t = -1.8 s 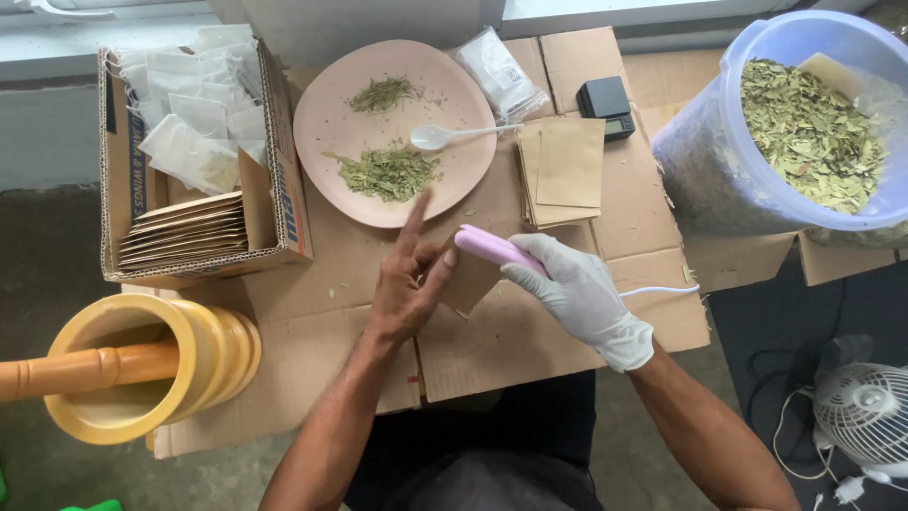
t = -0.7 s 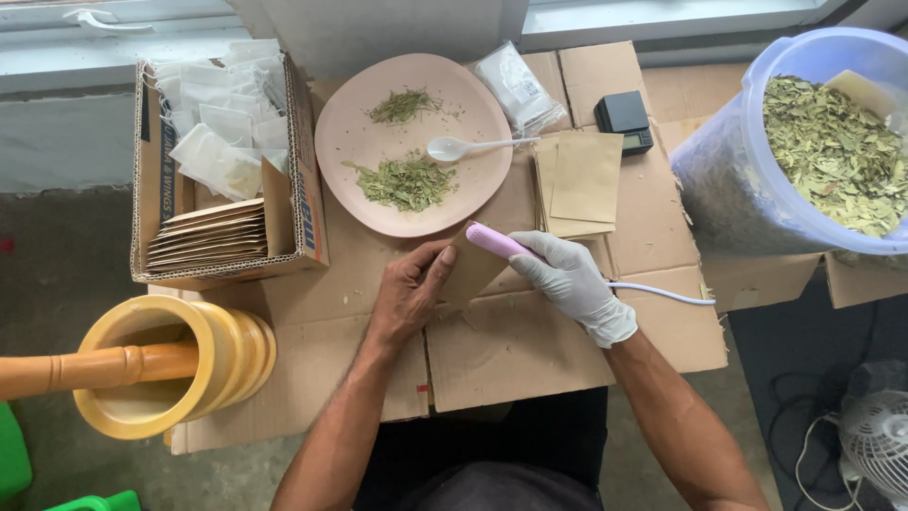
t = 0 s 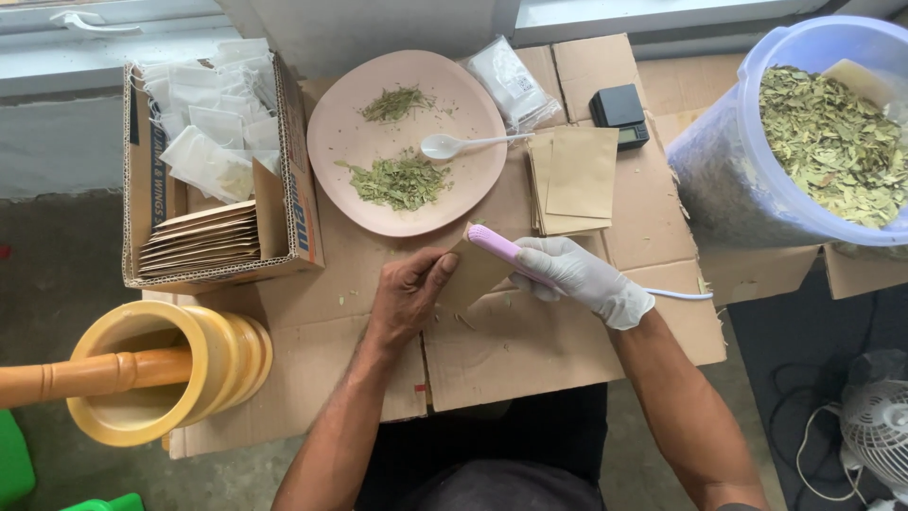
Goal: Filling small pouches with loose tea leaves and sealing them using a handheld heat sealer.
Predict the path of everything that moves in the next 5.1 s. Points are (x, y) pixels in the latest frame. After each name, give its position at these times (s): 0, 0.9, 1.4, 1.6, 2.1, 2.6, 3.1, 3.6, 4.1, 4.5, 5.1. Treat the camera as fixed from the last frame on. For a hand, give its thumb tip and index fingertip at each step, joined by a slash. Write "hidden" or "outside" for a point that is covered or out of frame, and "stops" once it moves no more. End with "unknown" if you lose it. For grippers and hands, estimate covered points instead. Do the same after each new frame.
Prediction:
pink handheld heat sealer: (508, 251) (502, 242) (501, 243) (500, 243) (500, 245) (499, 245) (502, 242) (478, 179) stops
brown paper pouch: (472, 275) (465, 276) (463, 274) (462, 275) (462, 274) (461, 274) (465, 272) (441, 210) stops
left hand: (452, 256)/(460, 257) (444, 249)/(461, 249) (438, 247)/(453, 238) (438, 246)/(453, 238) (439, 247)/(450, 236) (439, 245)/(450, 240) (439, 243)/(453, 237) (417, 172)/(427, 170) stops
right hand: (512, 250)/(506, 268) (503, 256)/(505, 232) (501, 258)/(505, 232) (501, 257)/(503, 232) (499, 259)/(502, 232) (498, 259)/(501, 232) (497, 256)/(502, 228) (478, 196)/(482, 170) stops

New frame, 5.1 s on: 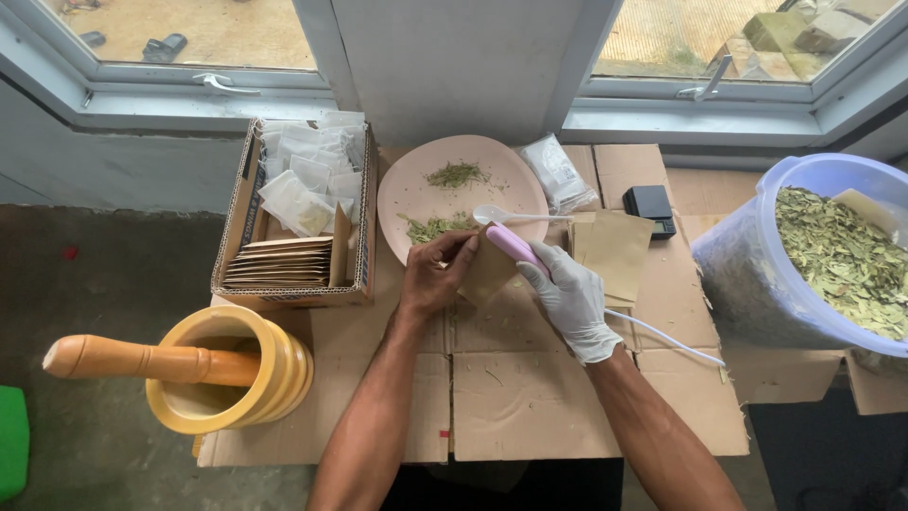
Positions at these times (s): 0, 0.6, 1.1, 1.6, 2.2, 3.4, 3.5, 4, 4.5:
pink handheld heat sealer: (521, 251) (520, 253) (521, 253) (593, 254) (708, 308) (684, 310) (683, 308) (684, 304) (689, 312)
brown paper pouch: (487, 268) (487, 269) (486, 270) (478, 258) (351, 202) (331, 221) (332, 222) hidden hidden
left hand: (476, 238)/(483, 231) (473, 242)/(480, 234) (475, 242)/(482, 233) (456, 239)/(462, 233) (318, 175)/(324, 179) (326, 226)/(326, 194) (328, 231)/(326, 195) (282, 169)/(283, 149) (283, 202)/(291, 178)
right hand: (521, 266)/(529, 243) (521, 267)/(530, 245) (521, 268)/(529, 246) (577, 269)/(601, 233) (693, 313)/(723, 291) (662, 317)/(701, 283) (661, 315)/(700, 279) (680, 308)/(708, 282) (683, 333)/(679, 314)

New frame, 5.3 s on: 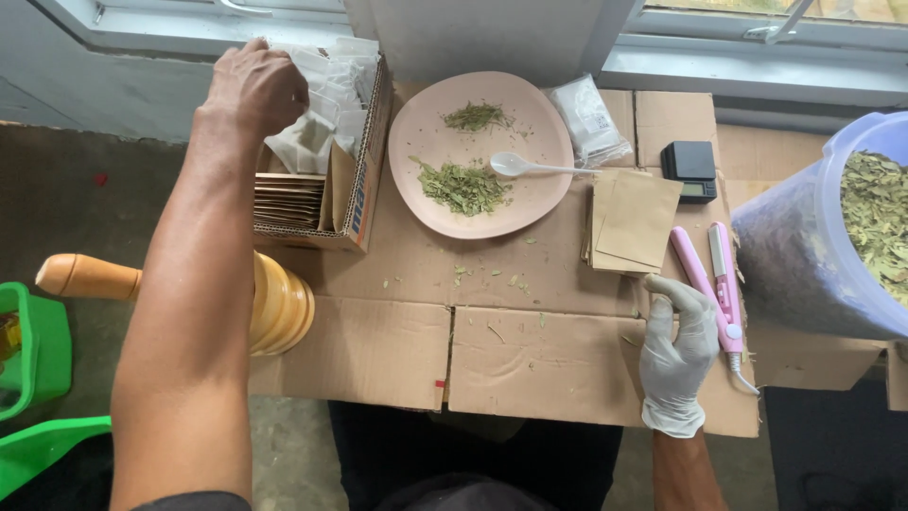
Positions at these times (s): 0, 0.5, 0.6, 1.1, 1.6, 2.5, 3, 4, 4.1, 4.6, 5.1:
pink handheld heat sealer: (714, 280) (714, 280) (714, 280) (714, 280) (714, 280) (714, 280) (714, 280) (714, 280) (712, 280) (766, 269) (615, 252)
white filled tea bag: (301, 139) (426, 146) (494, 213) (532, 254) (554, 235) (520, 220) (533, 209) (524, 215) (522, 214) (517, 222) (543, 255)
left hand: (300, 106)/(302, 107) (440, 121)/(439, 127) (505, 188)/(506, 189) (531, 223)/(551, 216) (499, 185)/(520, 167) (486, 179)/(499, 185) (517, 223)/(495, 152) (510, 228)/(511, 166) (506, 228)/(509, 164) (504, 235)/(511, 168) (526, 265)/(555, 202)
right hand: (664, 294)/(654, 284) (645, 281)/(665, 241) (610, 282)/(641, 211) (507, 300)/(561, 245) (564, 213)/(566, 210) (539, 206)/(542, 204) (552, 191)/(555, 196) (701, 284)/(754, 255) (685, 300)/(751, 262) (751, 288)/(779, 253) (602, 265)/(601, 243)

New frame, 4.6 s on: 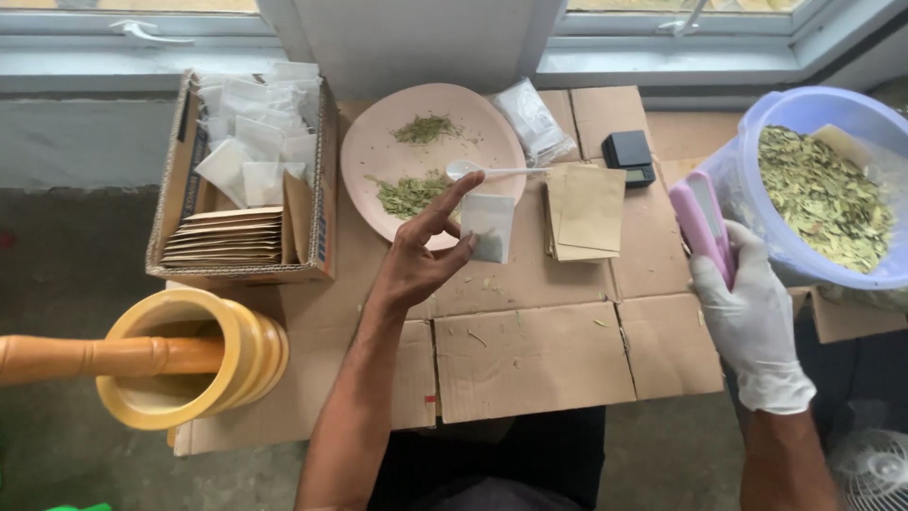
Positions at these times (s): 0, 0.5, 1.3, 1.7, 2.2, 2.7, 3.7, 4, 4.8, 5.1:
pink handheld heat sealer: (709, 238) (579, 241) (553, 238) (532, 231) (516, 225) (520, 219) (518, 223) (518, 228) (525, 218) (523, 219)
white filled tea bag: (487, 227) (514, 256) (515, 253) (497, 230) (476, 225) (482, 219) (481, 227) (479, 230) (487, 225) (486, 228)
left hand: (473, 240)/(472, 176) (498, 266)/(517, 202) (504, 257)/(512, 193) (483, 228)/(481, 185) (440, 200)/(443, 185) (477, 226)/(461, 198) (468, 217)/(466, 215) (455, 208)/(453, 207) (479, 234)/(474, 191) (477, 232)/(477, 183)
right hand: (700, 258)/(718, 223) (570, 256)/(564, 236) (553, 253)/(552, 231) (536, 244)/(537, 222) (520, 240)/(519, 218) (522, 232)/(523, 212) (523, 238)/(523, 219) (522, 244)/(520, 223) (526, 230)/(532, 216) (527, 231)/(531, 216)

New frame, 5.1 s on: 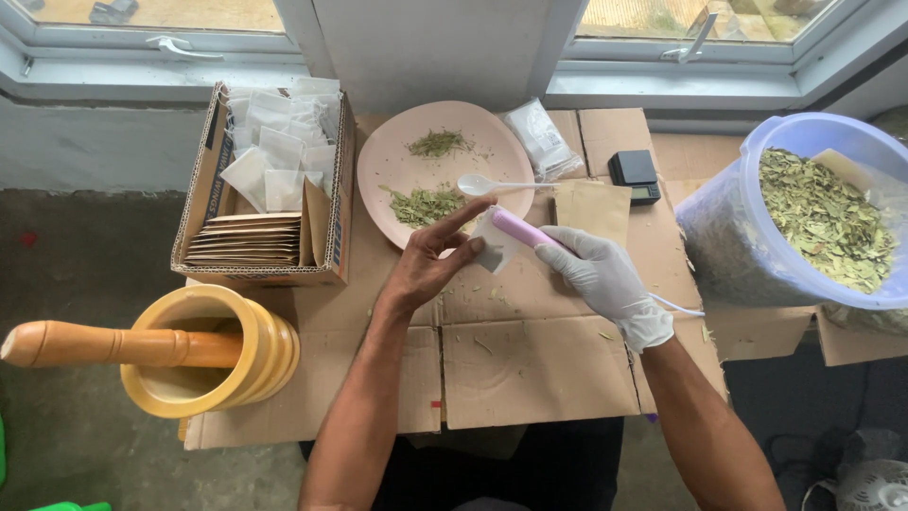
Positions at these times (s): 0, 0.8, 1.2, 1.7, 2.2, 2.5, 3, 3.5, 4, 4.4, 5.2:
left hand: (485, 245)/(487, 198) (484, 251)/(477, 191) (492, 259)/(485, 187) (492, 260)/(483, 189) (490, 261)/(481, 186) (495, 251)/(481, 181) stops

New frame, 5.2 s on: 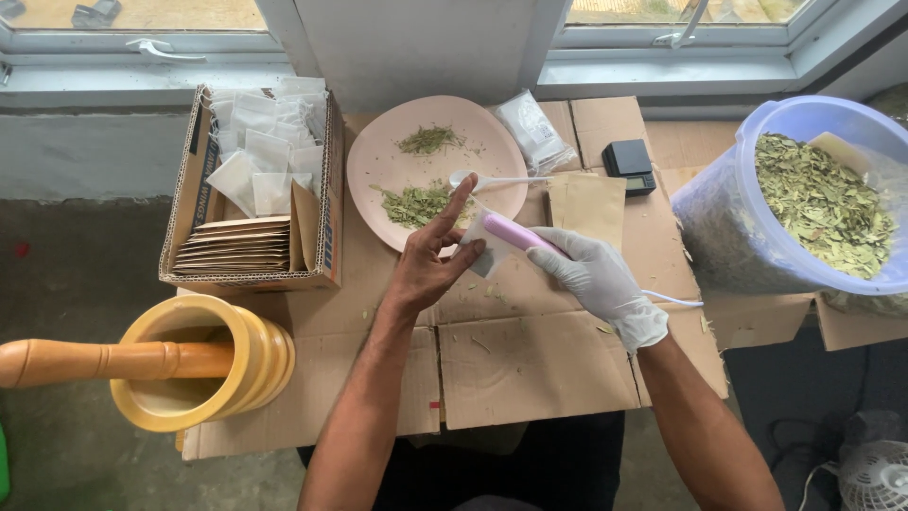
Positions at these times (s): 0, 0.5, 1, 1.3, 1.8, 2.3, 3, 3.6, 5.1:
pink handheld heat sealer: (525, 238) (674, 206) (676, 251) (662, 257) (663, 262) stops
white filled tea bag: (485, 247) (478, 233) (468, 230) (467, 230) (466, 231) (462, 228) (475, 235) (501, 246) (508, 261)
brown paper pouch: (594, 210) (594, 210) (594, 210) (594, 210) (594, 210) (594, 210) (594, 213) (480, 272) (475, 277)
left hand: (479, 244)/(467, 178) (471, 237)/(452, 171) (462, 231)/(436, 166) (461, 230)/(435, 166) (460, 230)/(434, 167) (454, 229)/(429, 166) (468, 238)/(445, 170) (492, 251)/(485, 176) (462, 253)/(427, 163)
right hand: (523, 250)/(525, 230) (664, 230)/(695, 189) (663, 268)/(702, 238) (644, 273)/(683, 243) (659, 258)/(689, 229) (601, 196)/(604, 159) (617, 189)/(617, 181) (502, 242)/(500, 221) (509, 257)/(499, 246)

